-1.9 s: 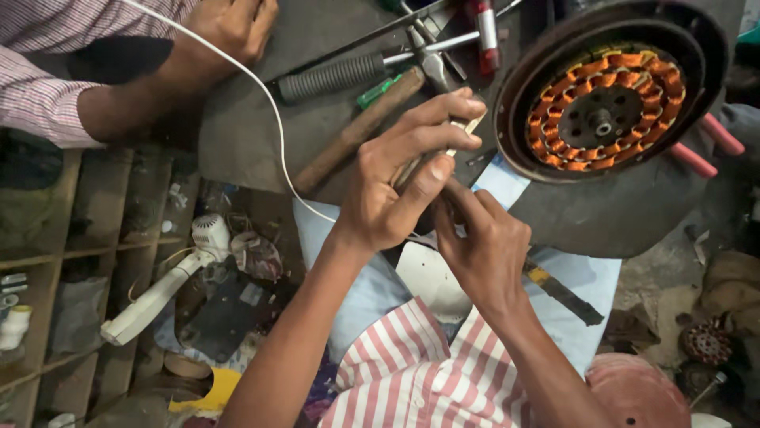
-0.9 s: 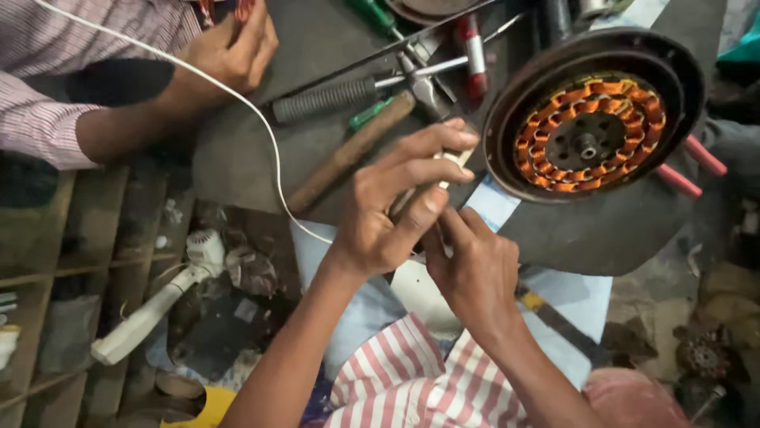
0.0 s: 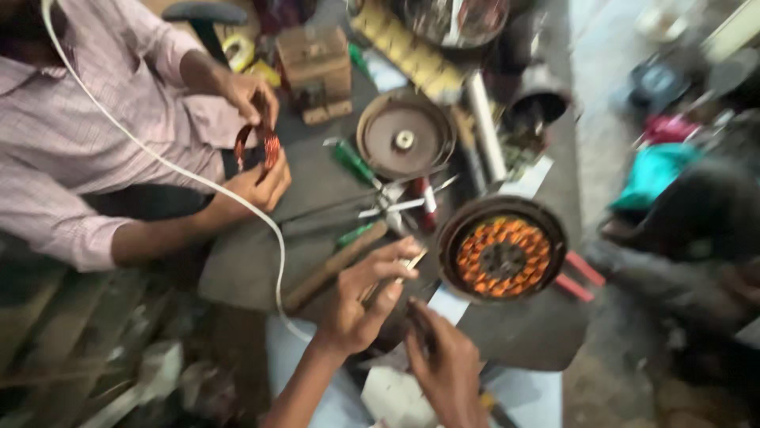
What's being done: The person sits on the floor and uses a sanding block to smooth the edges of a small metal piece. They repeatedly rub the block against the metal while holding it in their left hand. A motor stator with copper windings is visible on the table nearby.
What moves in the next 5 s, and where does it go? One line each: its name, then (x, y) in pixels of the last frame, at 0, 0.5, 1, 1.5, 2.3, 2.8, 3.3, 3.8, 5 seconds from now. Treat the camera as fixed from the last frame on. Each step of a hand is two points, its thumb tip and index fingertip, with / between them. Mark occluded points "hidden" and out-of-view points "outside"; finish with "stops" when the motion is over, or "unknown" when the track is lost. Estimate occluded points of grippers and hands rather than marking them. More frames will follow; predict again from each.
round metal motor ring: (389, 283) (397, 283) (401, 284) (398, 281) (410, 275) (406, 265) (408, 270) (407, 271) (401, 267)
dark saw blade with yellow band: (486, 399) (486, 379) (486, 361) (467, 371) (465, 380) (464, 370) (465, 369) (469, 365) (473, 358)
left hand: (399, 281)/(414, 274) (408, 291)/(421, 283) (419, 277)/(427, 268) (413, 262)/(424, 259) (427, 262)/(437, 247) (415, 260)/(423, 260) (411, 267)/(421, 266) stops
right hand: (409, 328)/(417, 297) (423, 335)/(428, 309) (409, 308)/(414, 294) (391, 303)/(397, 293) (394, 327)/(395, 299) (396, 302)/(403, 301) (395, 309)/(401, 306) (393, 309)/(400, 306) (399, 308)/(402, 300)

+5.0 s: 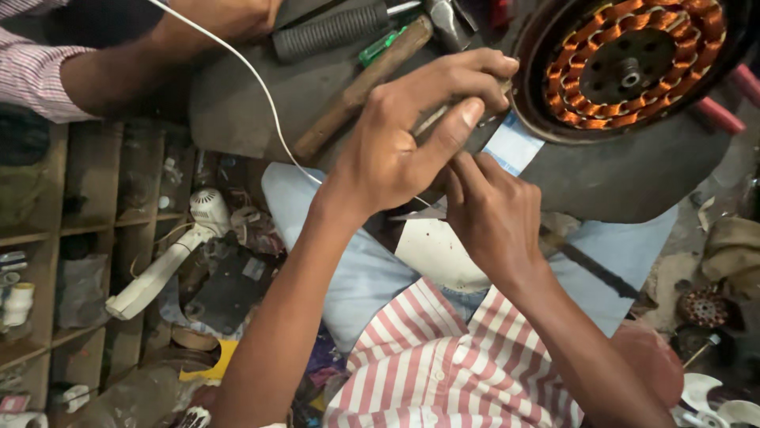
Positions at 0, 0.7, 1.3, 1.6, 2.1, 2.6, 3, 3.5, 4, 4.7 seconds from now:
round metal motor ring: (451, 114) (455, 111) (444, 119) (443, 123) (439, 117) (436, 102) (444, 121) (444, 124) (440, 117) (446, 106)
dark saw blade with yellow band: (550, 240) (536, 249) (530, 243) (531, 247) (524, 255) (526, 248) (535, 249) (538, 258) (533, 253) (539, 232)
left hand: (470, 114)/(484, 108) (491, 105)/(501, 104) (474, 98)/(490, 98) (462, 111)/(478, 106) (468, 100)/(485, 99) (466, 96)/(490, 92) (482, 90)/(500, 93) (477, 96)/(501, 83) (474, 90)/(493, 84) (473, 109)/(488, 95)
right hand: (446, 173)/(450, 162) (443, 181)/(445, 172) (431, 169)/(444, 154) (438, 177)/(448, 163) (435, 178)/(446, 168) (439, 180)/(450, 172) (438, 177)/(447, 160) (437, 175)/(449, 164) (440, 168)/(450, 160) (448, 168)/(457, 161)

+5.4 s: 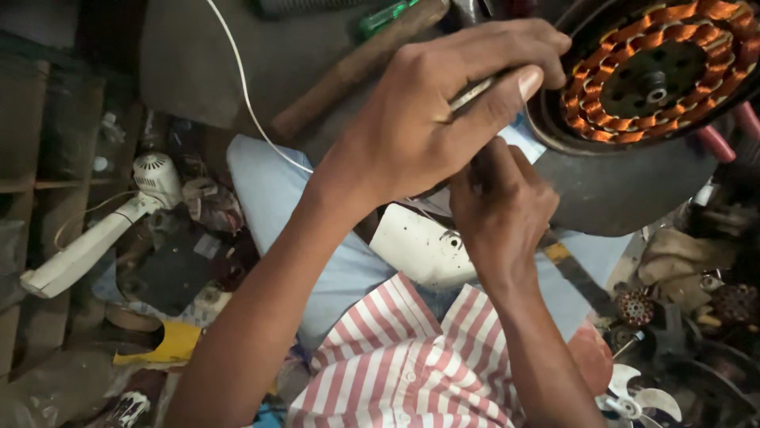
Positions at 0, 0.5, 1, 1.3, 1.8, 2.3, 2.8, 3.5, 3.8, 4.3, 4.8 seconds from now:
round metal motor ring: (482, 90) (481, 93) (476, 91) (478, 104) (472, 118) (470, 111) (476, 122) (479, 109) (479, 99) (471, 106) (465, 104)
dark saw blade with yellow band: (555, 251) (553, 254) (541, 253) (541, 254) (530, 239) (546, 221) (543, 241) (543, 239) (538, 239) (535, 239) (532, 246)
left hand: (524, 78)/(535, 67) (535, 64)/(559, 43) (516, 78)/(545, 67) (517, 91)/(538, 79) (469, 128)/(502, 117) (474, 123)/(503, 113) (482, 118)/(509, 110) (477, 111)/(498, 101) (476, 109)/(494, 101) (465, 116)/(492, 104) (462, 107)/(490, 99)
right hand: (462, 153)/(472, 151) (461, 138)/(473, 134) (462, 145)/(473, 136) (458, 146)/(474, 137) (442, 165)/(457, 146) (448, 157)/(464, 151) (444, 161)/(463, 150) (442, 156)/(460, 158) (446, 149)/(460, 144) (445, 152)/(460, 151) (443, 151)/(456, 153)

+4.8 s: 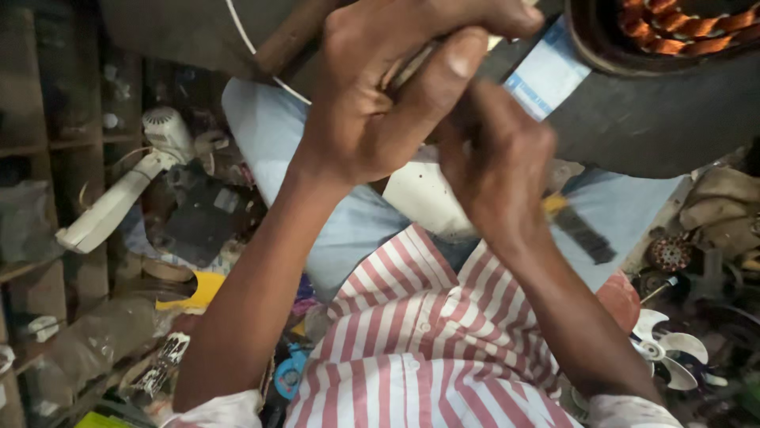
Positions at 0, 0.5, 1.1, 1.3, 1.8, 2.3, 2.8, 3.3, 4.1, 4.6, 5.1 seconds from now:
round metal motor ring: (458, 36) (461, 31) (474, 56) (470, 57) (470, 54) (471, 56) (472, 61) (471, 53) (478, 61) (469, 64) (468, 67)
dark saw blade with yellow band: (553, 204) (547, 207) (562, 198) (567, 192) (564, 189) (577, 189) (571, 202) (572, 206) (564, 209) (552, 217) (551, 217)
left hand: (453, 40)/(493, 26) (462, 46)/(501, 26) (466, 55)/(511, 30) (464, 55)/(503, 35) (463, 62)/(498, 44) (462, 71)/(498, 46) (465, 57)/(501, 39) (473, 50)/(511, 36) (474, 48)/(510, 29) (467, 57)/(506, 31) (466, 61)/(504, 40)
right hand: (448, 100)/(463, 101) (443, 101)/(455, 95) (444, 101)/(463, 99) (449, 93)/(464, 94) (453, 97)/(468, 100) (451, 94)/(464, 96) (451, 105)/(465, 101) (462, 96)/(469, 98) (446, 106)/(462, 86) (441, 113)/(454, 94) (441, 120)/(452, 105)

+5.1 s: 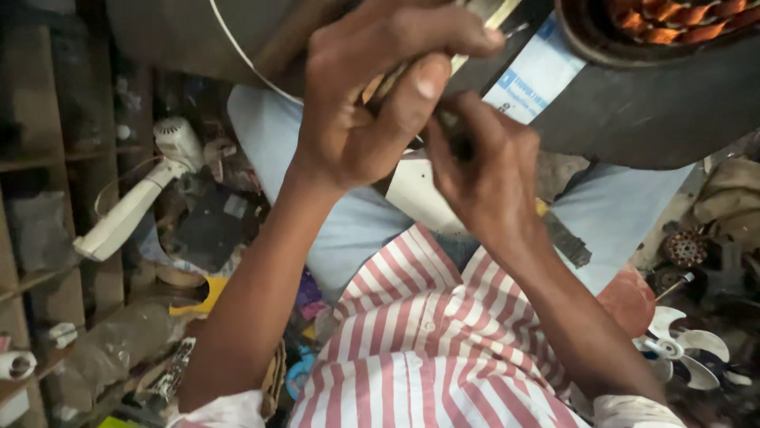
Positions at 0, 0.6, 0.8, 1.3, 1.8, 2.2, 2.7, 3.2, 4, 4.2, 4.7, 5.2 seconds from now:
round metal motor ring: (442, 59) (449, 48) (447, 51) (446, 54) (445, 57) (460, 35) (454, 29) (458, 24) (447, 48) (445, 41) (391, 64) (347, 82)
dark saw blade with yellow band: (541, 208) (539, 211) (544, 209) (548, 203) (545, 207) (547, 215) (546, 211) (552, 210) (572, 200) (568, 200) (520, 155) (522, 173)
left hand: (438, 53)/(476, 32) (437, 51)/(472, 27) (432, 52)/(473, 25) (433, 58)/(466, 31) (435, 70)/(478, 41) (440, 63)/(480, 41) (432, 75)/(467, 50) (427, 80)/(463, 50) (431, 75)/(468, 49) (431, 70)/(468, 44) (416, 100)/(405, 59) (385, 99)/outside
right hand: (429, 114)/(440, 100) (434, 109)/(443, 92) (431, 112)/(439, 93) (429, 111)/(441, 98) (426, 114)/(440, 106) (424, 113)/(435, 97) (427, 121)/(438, 109) (427, 122)/(433, 96) (437, 117)/(443, 105) (438, 111)/(448, 100) (474, 121)/(489, 92) (483, 151)/(500, 118)

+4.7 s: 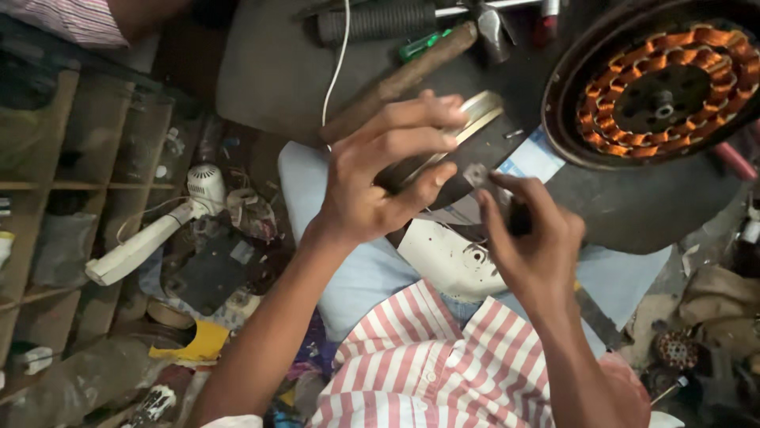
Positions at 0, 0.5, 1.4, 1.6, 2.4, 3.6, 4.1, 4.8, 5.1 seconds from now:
round metal motor ring: (442, 143) (413, 149) (464, 150) (465, 150) (441, 137) (464, 147) (465, 141) stops
dark saw blade with yellow band: (518, 219) (519, 233) (550, 251) (544, 260) (543, 261) (527, 261) (529, 258) (544, 247) (539, 256)
left hand: (454, 166)/(452, 141) (434, 163)/(414, 96) (456, 150)/(500, 135) (456, 149)/(500, 133) (424, 122)/(427, 135) (449, 144)/(495, 129) stops
right hand: (485, 190)/(497, 172) (490, 213)/(504, 191) (458, 181)/(459, 165) (457, 176)/(459, 155) (457, 181)/(463, 151) (452, 182)/(452, 161) (453, 185)/(450, 158) (460, 180)/(457, 156) (458, 188)/(457, 156)

